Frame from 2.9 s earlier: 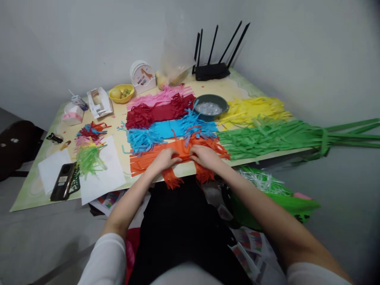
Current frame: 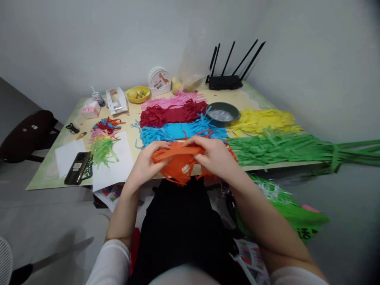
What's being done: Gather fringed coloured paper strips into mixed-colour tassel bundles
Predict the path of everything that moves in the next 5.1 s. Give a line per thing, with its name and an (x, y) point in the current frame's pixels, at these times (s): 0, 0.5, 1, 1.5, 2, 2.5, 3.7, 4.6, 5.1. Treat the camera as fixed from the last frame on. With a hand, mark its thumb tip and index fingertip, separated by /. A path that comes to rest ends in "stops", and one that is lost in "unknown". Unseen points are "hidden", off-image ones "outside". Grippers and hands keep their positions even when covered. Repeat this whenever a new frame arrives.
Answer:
orange fringed paper sheet: (177, 156) (183, 154) (181, 153) (187, 153) (184, 152) (186, 155) (184, 157) (186, 159) (188, 169)
left hand: (168, 157)/(170, 153) (162, 154)/(171, 145) (157, 159)/(166, 148) (175, 154)/(171, 159) (167, 150)/(169, 148) (170, 155)/(156, 164) (172, 157)/(168, 157) (168, 160)/(173, 162) (182, 169)/(186, 171)
right hand: (198, 154)/(183, 149) (214, 154)/(195, 144) (223, 153)/(198, 154) (203, 158)/(192, 137) (202, 149)/(197, 148) (206, 152)/(206, 160) (202, 154)/(197, 147) (205, 156)/(200, 156) (207, 171)/(195, 177)

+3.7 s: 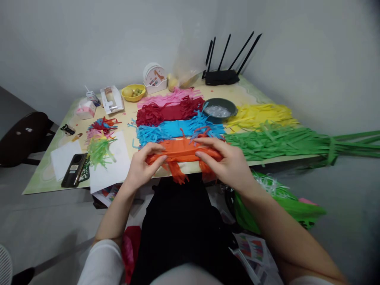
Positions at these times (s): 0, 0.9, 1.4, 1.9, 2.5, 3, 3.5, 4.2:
orange fringed paper sheet: (180, 156) (183, 158) (184, 168) (182, 165) (179, 151) (182, 156) (178, 159) (175, 170)
left hand: (167, 157)/(163, 157) (164, 160)/(168, 162) (178, 169)/(182, 170) (170, 159)/(178, 158) (176, 139)/(178, 138) (176, 141)/(181, 144) (176, 144)/(176, 143) (176, 152)/(175, 154)
right hand: (198, 153)/(193, 146) (201, 155)/(196, 155) (203, 170)/(191, 177) (179, 162)/(179, 165) (179, 143)/(176, 141) (206, 103)/(208, 104) (215, 105)/(212, 105) (182, 148)/(182, 146)

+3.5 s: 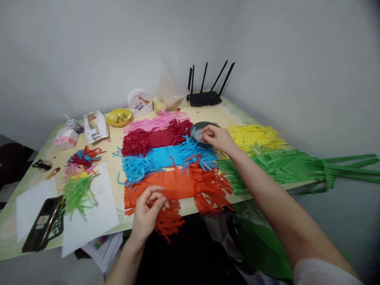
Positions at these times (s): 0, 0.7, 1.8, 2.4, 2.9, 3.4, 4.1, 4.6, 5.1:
orange fringed paper sheet: (169, 218) (167, 230) (167, 248) (170, 254) (170, 254) (171, 246) (169, 249) (157, 247) (68, 198)
left hand: (164, 196)/(165, 191) (165, 211)/(165, 210) (163, 233)/(165, 232) (163, 233)/(164, 232) (164, 233)/(163, 235) (165, 230)/(166, 221) (164, 233)/(160, 232) (142, 239)/(143, 234) (88, 200)/(89, 196)
right hand: (204, 136)/(200, 134) (172, 208)/(172, 200) (164, 241)/(168, 236) (163, 246)/(167, 235) (165, 241)/(167, 234) (167, 231)/(169, 225) (162, 238)/(164, 229) (142, 234)/(145, 232) (176, 183)/(176, 181)

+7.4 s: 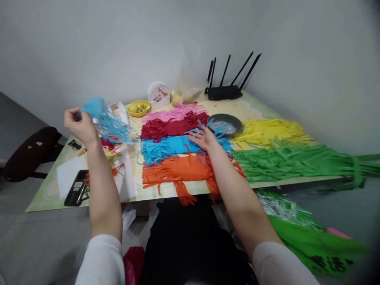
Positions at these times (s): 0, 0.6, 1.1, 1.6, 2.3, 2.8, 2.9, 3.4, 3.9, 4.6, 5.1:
blue fringed paper sheet: (102, 117) (169, 172) (185, 169) (190, 168) (192, 173) (194, 176) (197, 177) (192, 181) (195, 183) stops
left hand: (89, 114)/(88, 112) (166, 161)/(169, 161) (170, 168)/(174, 169) (179, 171)/(180, 154) (166, 175)/(176, 172) (176, 178)/(174, 177) (178, 177)/(176, 176) (186, 187)/(187, 172) (188, 176)/(180, 183) (187, 180)/(176, 183) (188, 182)/(179, 184)
right hand: (201, 126)/(192, 132) (172, 168)/(169, 150) (207, 167)/(196, 164) (212, 163)/(199, 162) (229, 173)/(214, 180) (234, 179)/(216, 187) (231, 188)/(209, 176) (200, 183)/(207, 184) (205, 183)/(216, 181) (217, 176)/(229, 181) (211, 178)/(219, 183)

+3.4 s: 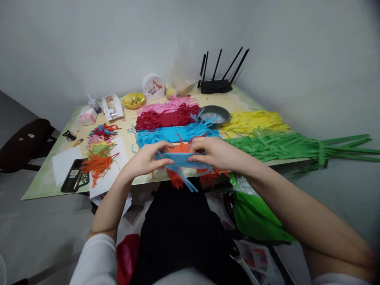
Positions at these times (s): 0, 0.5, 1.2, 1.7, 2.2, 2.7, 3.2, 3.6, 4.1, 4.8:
blue fringed paper sheet: (180, 160) (184, 161) (186, 159) (186, 159) (187, 156) (188, 156) (186, 156) (186, 156) (188, 155) (188, 159)
left hand: (175, 162)/(176, 151) (176, 153)/(170, 160) (176, 157)/(166, 161) (177, 158)/(169, 161) (177, 150)/(169, 157) (175, 153)/(176, 153) (176, 155)/(168, 161) (177, 155)/(173, 156) (175, 157)/(178, 159) (178, 157)/(175, 158)
right hand: (187, 159)/(193, 161) (191, 158)/(200, 156) (201, 153)/(211, 155) (197, 155)/(203, 158) (197, 154)/(206, 157) (205, 155)/(200, 153) (207, 159)/(202, 165) (201, 155)/(202, 157) (205, 154)/(201, 156) (201, 158)/(201, 158)

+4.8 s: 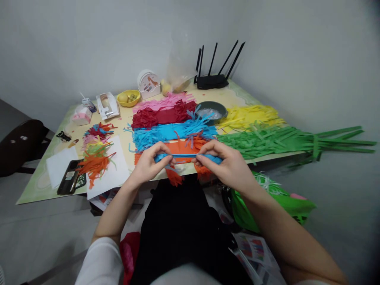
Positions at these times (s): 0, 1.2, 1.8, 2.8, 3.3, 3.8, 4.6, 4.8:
blue fringed paper sheet: (184, 158) (192, 164) (194, 162) (179, 151) (174, 154) (174, 163) (169, 170) (169, 175)
left hand: (174, 156)/(172, 157) (175, 161)/(180, 162) (179, 151)/(183, 149) (174, 141)/(180, 141) (171, 139)/(174, 141) (176, 145)/(176, 145) (171, 155)/(172, 155) (169, 155)/(171, 156)
right hand: (197, 156)/(198, 156) (199, 166)/(187, 156) (184, 153)/(180, 152) (210, 116)/(214, 113) (210, 102)/(207, 101) (184, 136)/(183, 137) (174, 151)/(174, 152) (174, 153)/(172, 153)

